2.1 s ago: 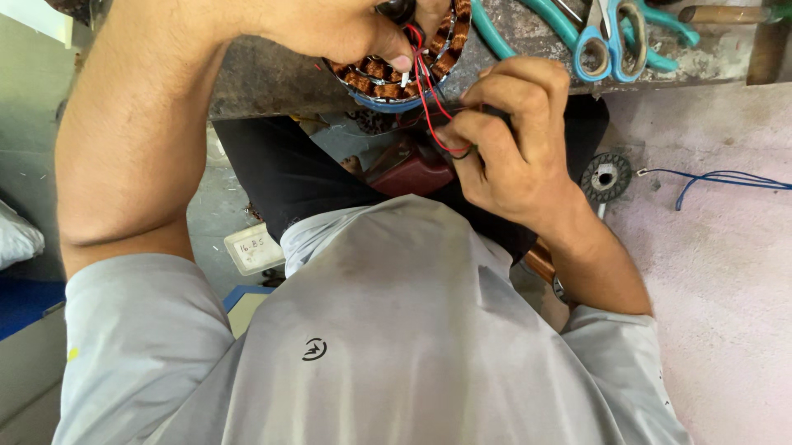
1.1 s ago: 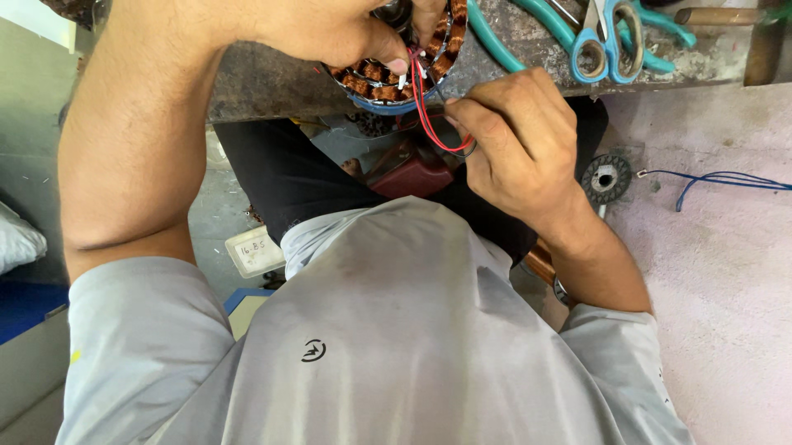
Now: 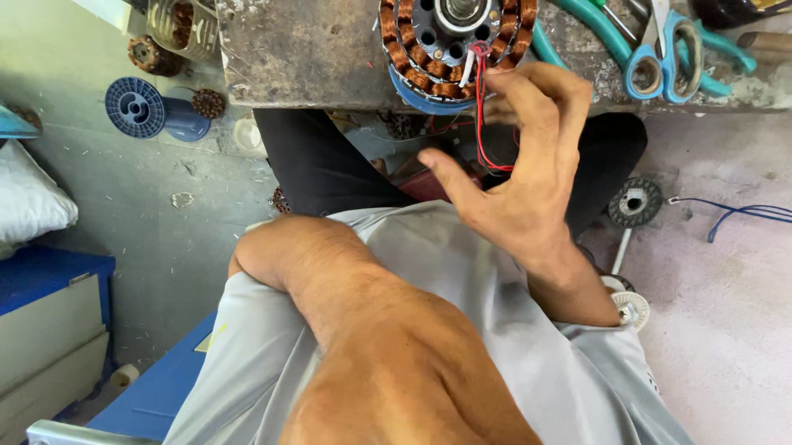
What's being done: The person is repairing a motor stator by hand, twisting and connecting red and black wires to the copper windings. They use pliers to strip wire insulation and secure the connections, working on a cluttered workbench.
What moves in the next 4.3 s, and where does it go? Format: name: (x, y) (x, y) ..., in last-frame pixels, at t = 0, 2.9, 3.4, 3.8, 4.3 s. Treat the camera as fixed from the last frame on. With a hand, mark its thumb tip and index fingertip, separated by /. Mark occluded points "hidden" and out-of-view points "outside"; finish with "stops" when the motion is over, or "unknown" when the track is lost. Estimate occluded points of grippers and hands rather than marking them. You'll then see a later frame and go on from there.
motor stator with copper windings: (458, 37) hidden (466, 51) (465, 58) (461, 61)
red and black lead wires: (481, 124) (554, 60) (529, 120) (489, 138) (482, 150)
right hand: (424, 144)/(494, 82) (480, 105)/(518, 52) (485, 76)/(500, 68) (480, 94)/(497, 93) (467, 84)/(482, 78)

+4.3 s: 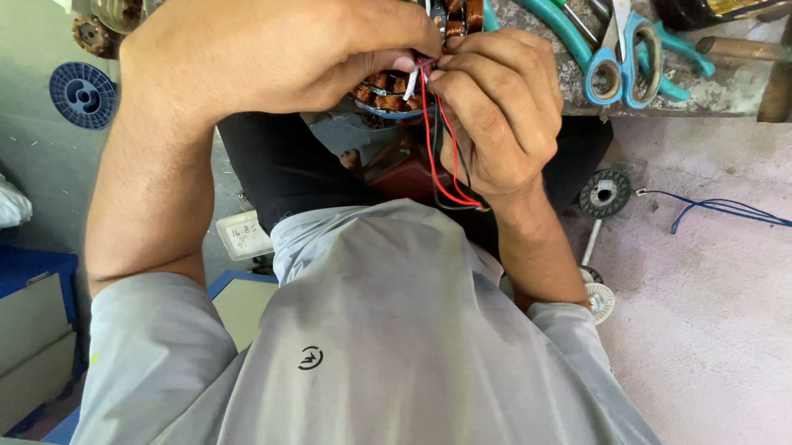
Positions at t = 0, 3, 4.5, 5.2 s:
motor stator with copper windings: (415, 52) (385, 57) (419, 36) (425, 42)
red and black lead wires: (441, 146) (385, 79) (393, 121) (399, 117)
left hand: (403, 65)/(425, 55) (380, 66)/(371, 42) (405, 64)/(412, 32) (405, 64)/(410, 38)
right hand: (423, 76)/(438, 71) (410, 60)/(429, 47) (432, 47)/(441, 47) (425, 47)/(434, 42)

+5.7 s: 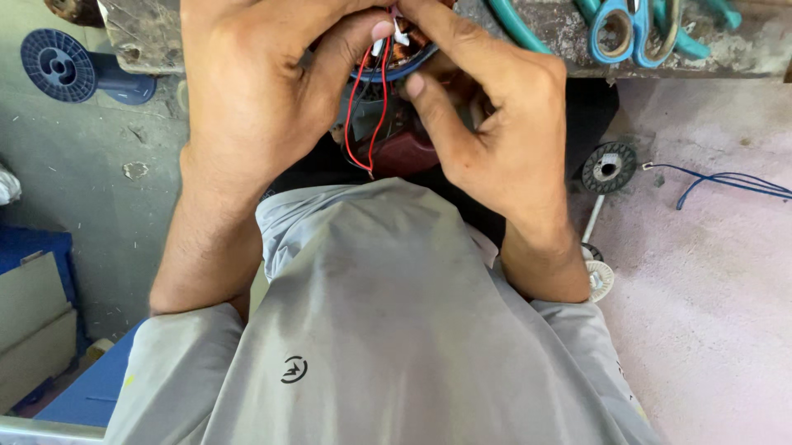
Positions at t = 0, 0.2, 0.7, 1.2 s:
left hand: (360, 33)/(374, 6) (362, 37)/(369, 15) (351, 27)/(359, 12) (348, 28)/(361, 11)
right hand: (415, 73)/(412, 2) (398, 103)/(412, 8) (415, 104)/(413, 13) (378, 111)/(445, 17)

